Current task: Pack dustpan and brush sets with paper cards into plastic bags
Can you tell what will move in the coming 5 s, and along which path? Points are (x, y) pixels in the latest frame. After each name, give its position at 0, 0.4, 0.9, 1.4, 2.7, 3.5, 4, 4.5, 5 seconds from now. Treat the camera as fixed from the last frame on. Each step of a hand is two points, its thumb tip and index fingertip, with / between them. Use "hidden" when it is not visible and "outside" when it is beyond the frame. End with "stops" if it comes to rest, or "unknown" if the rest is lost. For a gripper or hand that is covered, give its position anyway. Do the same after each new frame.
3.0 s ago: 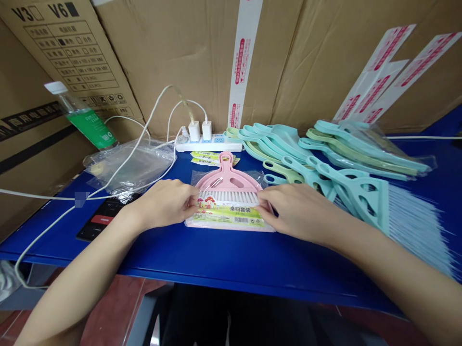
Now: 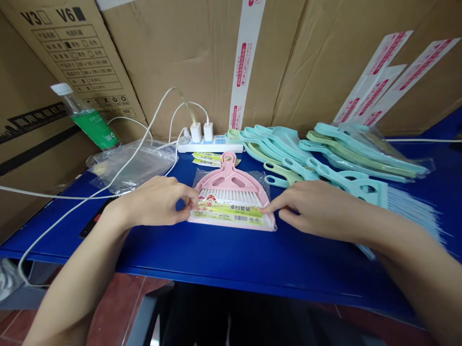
left hand: (185, 208)/(190, 215) (196, 203)/(196, 211) (202, 198)/(200, 202) (214, 203)/(204, 189) (194, 204)/(183, 209) (195, 198)/(182, 210) (207, 204)/(182, 208) (196, 204)/(181, 212) (194, 205)/(182, 213)
right hand: (283, 206)/(260, 214) (262, 208)/(268, 217) (267, 206)/(273, 215) (248, 205)/(268, 215) (271, 208)/(274, 211) (270, 204)/(276, 209) (258, 198)/(275, 207) (260, 200)/(276, 208) (271, 207)/(273, 212)

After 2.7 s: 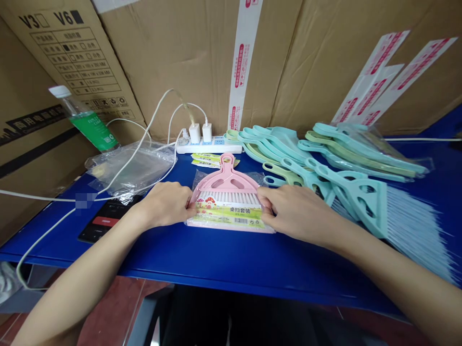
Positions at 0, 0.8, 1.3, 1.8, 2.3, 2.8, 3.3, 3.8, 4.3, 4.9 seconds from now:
left hand: (193, 205)/(182, 211) (194, 199)/(181, 211) (206, 205)/(181, 209) (195, 205)/(180, 213) (193, 206)/(181, 215) (195, 200)/(181, 211) (193, 180)/(185, 187) (193, 185)/(185, 187) (189, 182)/(194, 176) (188, 186)/(195, 181)
right hand: (270, 209)/(273, 212) (270, 205)/(275, 210) (257, 199)/(274, 208) (259, 200)/(275, 209) (271, 207)/(273, 213) (267, 199)/(275, 207) (265, 186)/(281, 197) (274, 179)/(276, 189) (274, 179)/(264, 174) (274, 180)/(267, 179)

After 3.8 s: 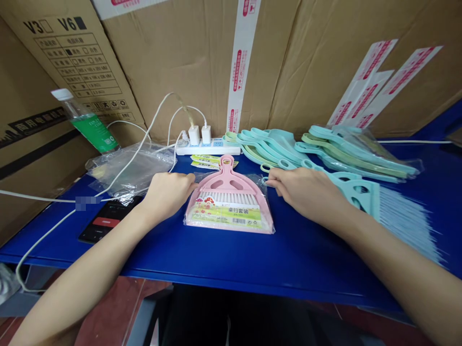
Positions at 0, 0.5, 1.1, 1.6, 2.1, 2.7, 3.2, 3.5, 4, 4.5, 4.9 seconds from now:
pink dustpan and brush set with card in plastic bag: (228, 197) (228, 197) (228, 197) (227, 197) (228, 197) (235, 199) (237, 200) (241, 203) stops
left hand: (193, 186)/(184, 188) (188, 184)/(193, 178) (188, 187)/(195, 182) (191, 188)/(196, 184) (193, 188)/(198, 187) (194, 190)/(200, 191) (196, 191)/(202, 193) (199, 194)/(205, 196) stops
right hand: (271, 180)/(274, 190) (272, 180)/(262, 175) (272, 182)/(265, 180) (264, 174)/(261, 179) (270, 174)/(265, 174) (274, 174)/(270, 172) (277, 170)/(274, 171) (282, 173)/(277, 172) (282, 173)/(279, 175) (277, 173)/(274, 180) (278, 177)/(274, 179)

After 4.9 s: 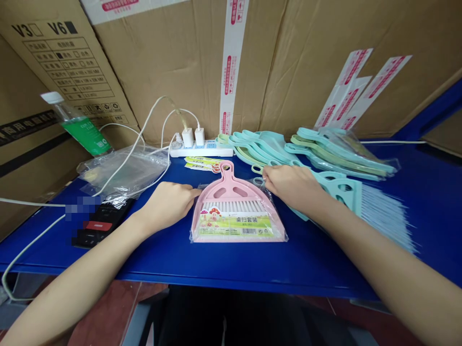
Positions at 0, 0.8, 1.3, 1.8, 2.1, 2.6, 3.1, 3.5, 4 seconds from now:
pink dustpan and brush set with card in plastic bag: (234, 204) (234, 205) (234, 204) (235, 206) (235, 206) (236, 207) (240, 210) (238, 219) (237, 224)
left hand: (193, 196)/(198, 198) (194, 197)/(199, 198) (193, 197)/(196, 200) (193, 196)/(199, 198) (193, 196)/(199, 198) (193, 197)/(199, 198) (197, 200)/(203, 203) (196, 204)/(202, 210) (206, 210)/(197, 207)
right hand: (268, 177)/(265, 179) (268, 174)/(266, 180) (271, 177)/(267, 183) (271, 177)/(271, 182) (272, 182)/(267, 176) (274, 177)/(274, 177) (286, 168)/(281, 166) (269, 232)/(258, 230) (279, 277)/(262, 250)

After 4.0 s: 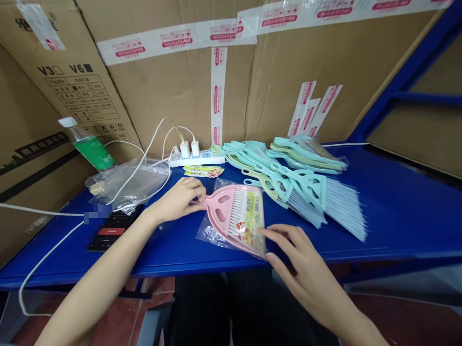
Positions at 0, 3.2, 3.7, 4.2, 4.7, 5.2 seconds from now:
pink dustpan and brush set with card in plastic bag: (235, 214) hidden hidden (318, 147) stops
teal hand brush: (317, 188) (317, 188) (317, 188) (317, 188) (329, 184) (324, 182)
left hand: (208, 207)/(200, 205) (215, 204)/(220, 207) (216, 204)/(220, 208) (212, 204)/(216, 207) (212, 208)/(216, 210) (211, 211)/(215, 212)

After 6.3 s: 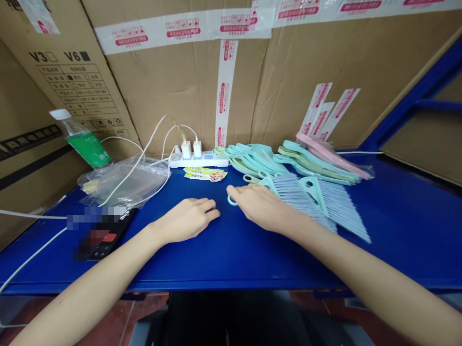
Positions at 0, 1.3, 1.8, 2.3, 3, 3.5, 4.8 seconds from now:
teal hand brush: (274, 190) (267, 194) (266, 193) (270, 191) (261, 190) (256, 207) (232, 238)
teal dustpan: (262, 156) (261, 154) (255, 151) (212, 170) (225, 207) (232, 237) (224, 246)
left hand: (211, 218)/(214, 219) (254, 157)/(254, 159) (253, 154)/(251, 158) (203, 185)/(203, 191) (216, 227)/(212, 236) (208, 202)/(194, 212) (211, 211)/(210, 219)
right hand: (244, 198)/(232, 202) (227, 220)/(218, 218) (228, 220)/(220, 221) (223, 225)/(226, 227) (229, 225)/(216, 217) (209, 231)/(212, 221) (219, 235)/(207, 213)

